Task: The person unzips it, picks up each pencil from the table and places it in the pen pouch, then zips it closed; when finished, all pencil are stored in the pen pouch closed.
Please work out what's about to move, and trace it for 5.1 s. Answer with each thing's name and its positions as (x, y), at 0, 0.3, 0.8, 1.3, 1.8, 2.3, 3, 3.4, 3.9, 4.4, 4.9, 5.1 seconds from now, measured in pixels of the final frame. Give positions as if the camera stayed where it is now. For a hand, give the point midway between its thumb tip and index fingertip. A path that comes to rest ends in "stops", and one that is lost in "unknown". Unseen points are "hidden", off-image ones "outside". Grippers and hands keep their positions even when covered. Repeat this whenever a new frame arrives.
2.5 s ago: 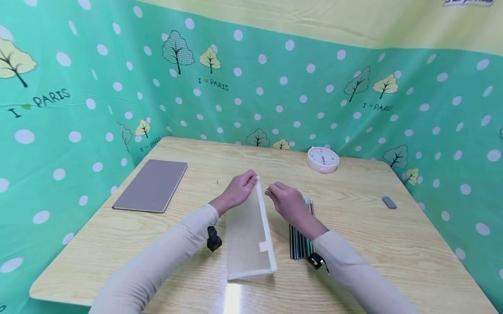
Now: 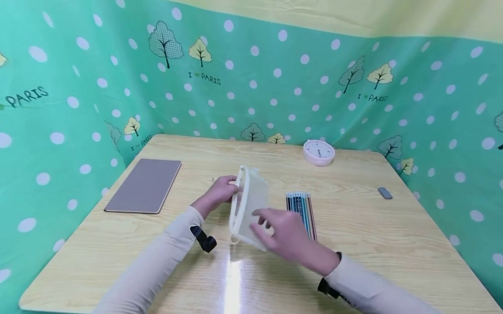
translucent white zip pen pouch: (250, 208) (244, 204) (239, 204) (238, 205) (238, 201) (241, 202) (243, 195) (245, 194) (245, 194) (243, 193) stops
red pencil: (313, 218) (313, 218) (308, 222) (303, 219) (235, 155) (239, 165) (257, 165) (260, 164) (259, 164) (248, 169) hidden hidden
left hand: (238, 186) (232, 186) (232, 185) (232, 185) (232, 179) (234, 182) (230, 177) stops
right hand: (252, 219) (304, 194) (309, 204) (313, 190) (281, 137) (258, 154) (253, 163) (254, 164) (254, 165) (253, 165) (278, 171) (295, 187)

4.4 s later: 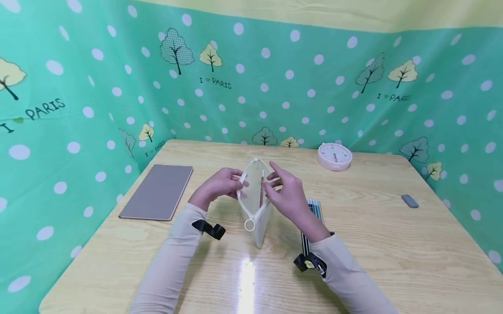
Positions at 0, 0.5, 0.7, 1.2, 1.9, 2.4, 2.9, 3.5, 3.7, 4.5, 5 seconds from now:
pale yellow pencil: hidden hidden (323, 234) (324, 233) (327, 230) (315, 199) (300, 160) (263, 183) (263, 180) (258, 184) (259, 185)
right hand: (265, 173) (292, 179) (310, 196) (318, 211) (319, 206) (319, 171) (303, 151) (273, 160) (266, 164) (256, 176) (258, 176)

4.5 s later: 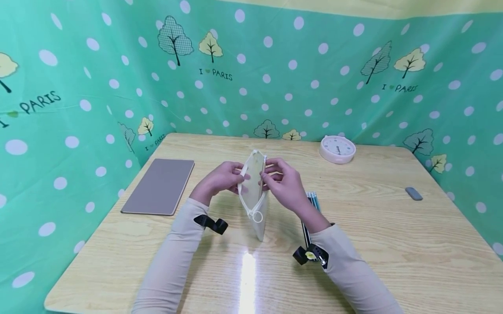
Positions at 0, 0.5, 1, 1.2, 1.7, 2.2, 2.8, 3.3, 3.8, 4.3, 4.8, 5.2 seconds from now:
light blue pencil: (323, 226) (323, 226) (323, 226) (323, 226) (323, 226) (323, 226) (323, 226) (323, 226) (320, 208) (303, 177) (302, 170) (292, 167)
right hand: (259, 170) (260, 171) (261, 170) (261, 170) (261, 169) (292, 168) (314, 201) (313, 201) (315, 179) (312, 149) (316, 141) (311, 142)

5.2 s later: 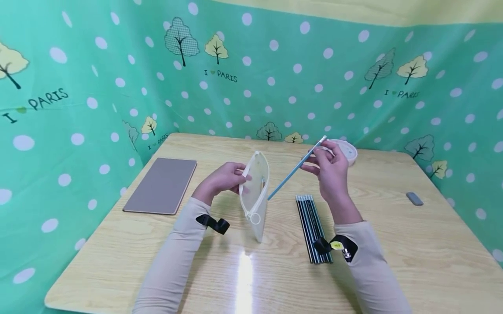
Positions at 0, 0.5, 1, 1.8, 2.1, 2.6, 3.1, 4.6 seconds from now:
light blue pencil: (296, 169) (285, 171) (276, 176) (270, 179) (270, 180) (271, 180) (270, 180) hidden
right hand: (314, 145) (303, 148) (290, 153) (271, 168) stops

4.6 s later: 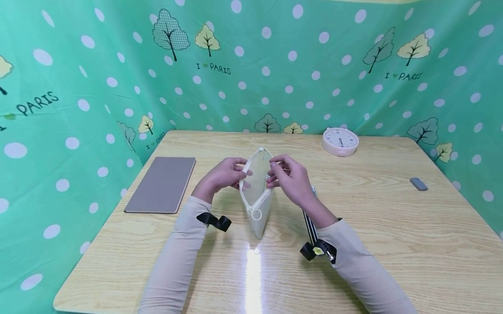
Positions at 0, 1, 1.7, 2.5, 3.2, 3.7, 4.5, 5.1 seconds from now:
light blue pencil: hidden (325, 220) (324, 221) (325, 212) (289, 173) (281, 161) (277, 165) (266, 171)
right hand: (268, 164) (309, 180) (313, 197) (315, 184) (300, 142) (302, 137) (296, 139) (277, 149)

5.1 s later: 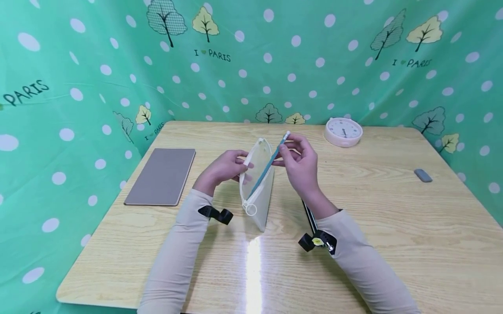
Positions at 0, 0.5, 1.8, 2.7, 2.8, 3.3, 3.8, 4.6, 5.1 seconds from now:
dark purple pencil: hidden hidden hidden hidden hidden (322, 213) (321, 213) (315, 172) (309, 149)
right hand: (279, 142) (266, 154) (268, 158) (279, 153) (284, 153) (309, 182) (310, 187) (320, 145) (332, 129)

